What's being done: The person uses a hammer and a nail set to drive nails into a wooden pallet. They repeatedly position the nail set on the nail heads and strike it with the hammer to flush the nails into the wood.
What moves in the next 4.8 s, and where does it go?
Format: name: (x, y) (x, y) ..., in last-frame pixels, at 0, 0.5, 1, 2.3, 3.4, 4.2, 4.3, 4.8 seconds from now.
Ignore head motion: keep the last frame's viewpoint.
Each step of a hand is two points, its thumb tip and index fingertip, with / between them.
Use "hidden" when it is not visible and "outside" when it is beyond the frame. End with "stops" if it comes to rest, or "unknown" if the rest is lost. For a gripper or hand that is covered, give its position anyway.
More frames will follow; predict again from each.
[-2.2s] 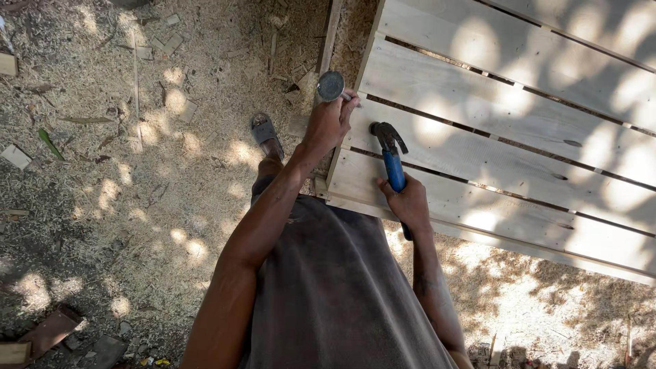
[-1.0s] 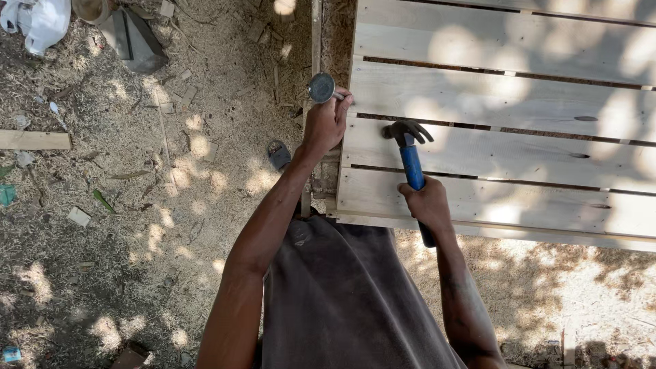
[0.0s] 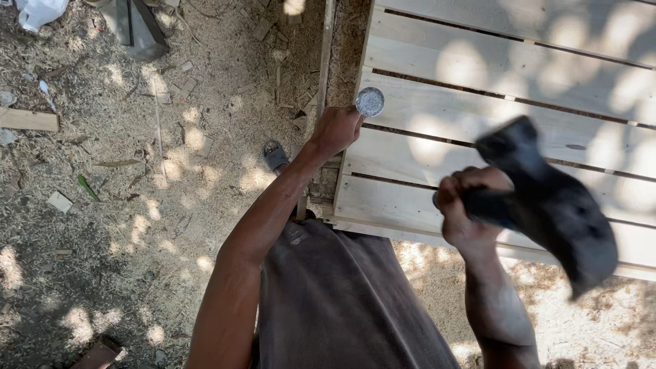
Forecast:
claw hammer with blue handle: (518, 205) (425, 160) (399, 178) (397, 169) (502, 138) (426, 142) (425, 141) (472, 123)
metal nail set with round flat head: (368, 104) (357, 96) (351, 63) (355, 62) (375, 78) (358, 60) (358, 60) (366, 74)
left hand: (362, 117)/(356, 120) (365, 105)/(361, 106) (365, 76)/(361, 78) (366, 77)/(362, 76) (368, 88)/(362, 90) (368, 76)/(363, 75) (368, 78)/(363, 79) (368, 87)/(359, 95)
right hand: (449, 183)/(463, 182) (409, 180)/(414, 187) (389, 201)/(393, 206) (388, 193)/(392, 196) (452, 149)/(462, 148) (409, 167)/(416, 178) (408, 166)/(416, 179) (431, 126)/(439, 137)

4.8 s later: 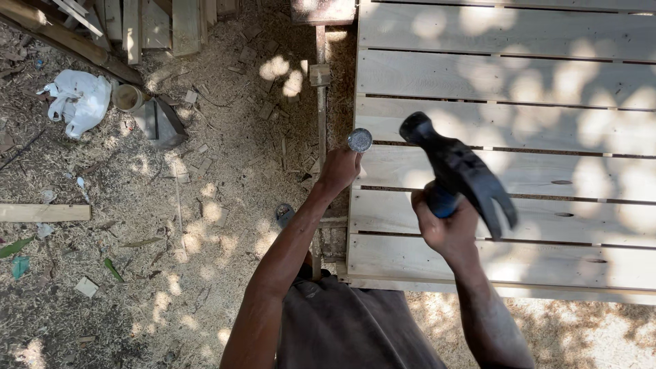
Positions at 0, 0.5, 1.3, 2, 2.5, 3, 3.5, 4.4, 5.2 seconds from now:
claw hammer with blue handle: (448, 184) (409, 187) (393, 149) (400, 197) (402, 195) (457, 164) (414, 168) (405, 151) (393, 181)
metal nail set with round flat head: (359, 142) (335, 115) (300, 145) (336, 123) (342, 118) (367, 123) (348, 103) (325, 88) (329, 94)
left hand: (362, 153)/(356, 160) (352, 127)/(351, 126) (317, 141)/(319, 145) (355, 127)/(353, 124) (358, 127)/(357, 127) (365, 135)/(359, 141) (360, 121)/(356, 127) (342, 93)/(341, 93) (345, 99)/(344, 97)
right hand: (414, 191)/(424, 198) (401, 210)/(405, 217) (382, 165)/(390, 168) (392, 214)/(398, 218) (395, 215)/(400, 218) (420, 177)/(431, 192) (397, 190)/(406, 203) (388, 169)/(400, 187) (380, 198)/(390, 210)

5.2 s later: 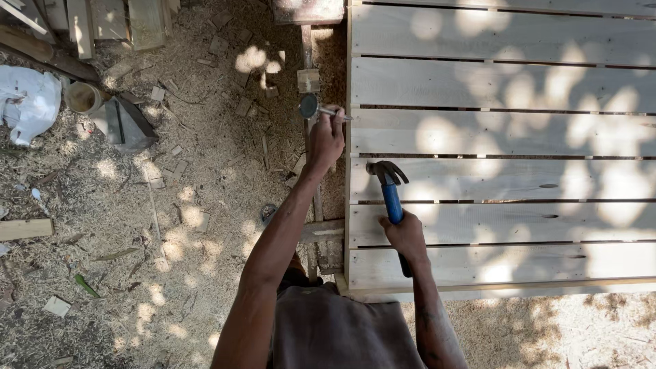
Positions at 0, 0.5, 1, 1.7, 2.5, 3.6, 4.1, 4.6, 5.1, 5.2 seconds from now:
claw hammer with blue handle: (392, 201) (393, 211) (434, 180) (411, 225) (387, 240) (376, 172) (390, 117) (407, 106) (371, 119) (374, 121)
metal nail set with round flat head: (321, 110) (335, 103) (362, 103) (310, 136) (219, 254) (278, 113) (278, 140) (287, 148) (282, 138) (288, 113)
left hand: (338, 116)/(336, 112) (351, 115)/(348, 116) (360, 118)/(354, 123) (327, 140)/(328, 137) (234, 258)/(241, 254) (294, 121)/(296, 123) (289, 165)/(291, 167) (291, 179)/(291, 178) (299, 160)/(299, 162) (306, 136)/(307, 139)
right hand: (380, 219)/(389, 230) (384, 226)/(393, 236) (409, 201)/(424, 222) (394, 239)/(402, 252) (377, 250)/(383, 257) (362, 175)/(358, 195) (368, 113)/(368, 136) (391, 114)/(381, 140) (365, 109)/(362, 138) (367, 123)/(364, 152)

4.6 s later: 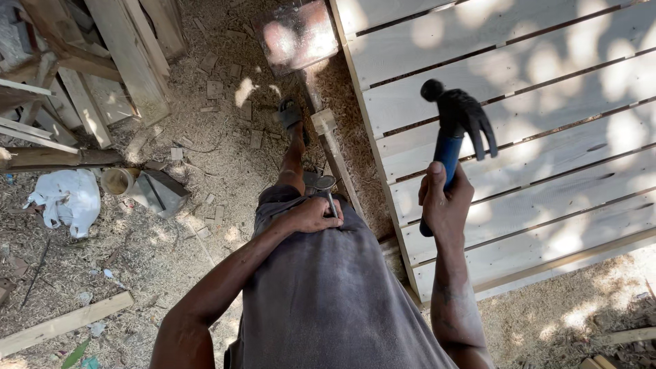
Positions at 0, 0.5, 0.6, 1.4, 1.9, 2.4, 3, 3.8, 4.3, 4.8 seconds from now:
claw hammer with blue handle: (449, 149) (404, 148) (407, 148) (406, 163) (426, 142) (429, 135) (421, 201) (531, 225) (432, 191) (415, 199)
metal nail set with round flat head: (328, 194) (320, 187) (318, 161) (353, 74) (369, 84) (376, 90) (369, 109) (378, 127) (378, 117) (332, 46)
left hand: (342, 224)/(341, 220) (343, 203)/(343, 203) (342, 177)/(343, 178) (366, 90)/(365, 91) (371, 99)/(365, 103) (377, 101)/(376, 89) (381, 120)/(380, 120) (372, 137)/(367, 142) (377, 131)/(372, 136) (353, 60)/(352, 58)
right hand: (438, 167)/(429, 182) (396, 142)/(398, 166) (402, 155)/(404, 179) (400, 166)/(402, 188) (424, 148)/(417, 175) (423, 132)/(418, 156) (417, 200)/(413, 224) (512, 257)/(475, 239) (428, 201)/(421, 220) (413, 200)/(408, 224)

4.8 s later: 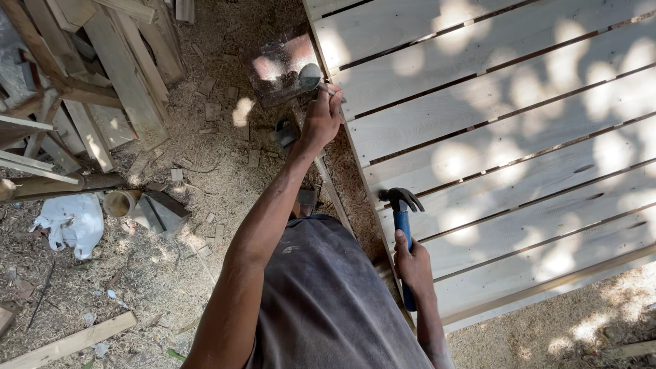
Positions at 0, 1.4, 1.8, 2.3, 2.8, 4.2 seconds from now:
claw hammer with blue handle: (402, 229) (394, 154) (390, 178) (389, 182) (387, 179) (378, 169)
metal nail set with round flat head: (318, 83) (359, 105) (321, 80) (318, 66) (325, 69) (307, 67)
left hand: (338, 96)/(338, 93) (352, 117)/(350, 122) (336, 90)/(336, 87) (335, 74)/(333, 73) (336, 81)/(337, 78) (325, 69)/(327, 70)
right hand: (400, 231)/(396, 253) (393, 163)/(393, 181) (389, 179)/(383, 203) (388, 182)/(384, 206) (385, 179)/(381, 204) (378, 170)/(374, 196)

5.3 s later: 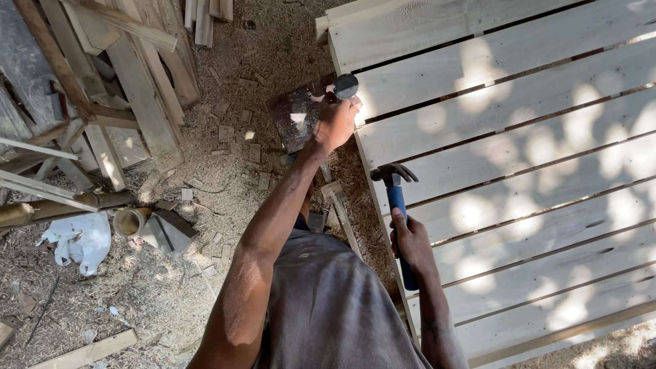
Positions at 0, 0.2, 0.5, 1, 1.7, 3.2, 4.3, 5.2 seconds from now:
claw hammer with blue handle: (397, 205) (406, 181) (489, 169) (411, 152) (403, 178) (397, 132) (391, 141) (383, 62)
metal nail set with round flat head: (347, 89) (353, 95) (362, 96) (341, 85) (325, 68) (305, 57) (326, 45) (354, 57)
left hand: (357, 106)/(356, 106) (359, 109)/(356, 115) (353, 116)/(349, 112) (352, 101)/(353, 106) (344, 76)/(343, 79) (328, 61)/(331, 65) (339, 61)/(336, 64) (344, 69)/(346, 61)
right hand: (396, 207)/(391, 231) (405, 188)/(399, 211) (460, 195)/(438, 199) (411, 161)/(404, 187) (404, 179)/(397, 205) (396, 135)/(390, 165) (393, 140)/(385, 169) (385, 72)/(388, 96)

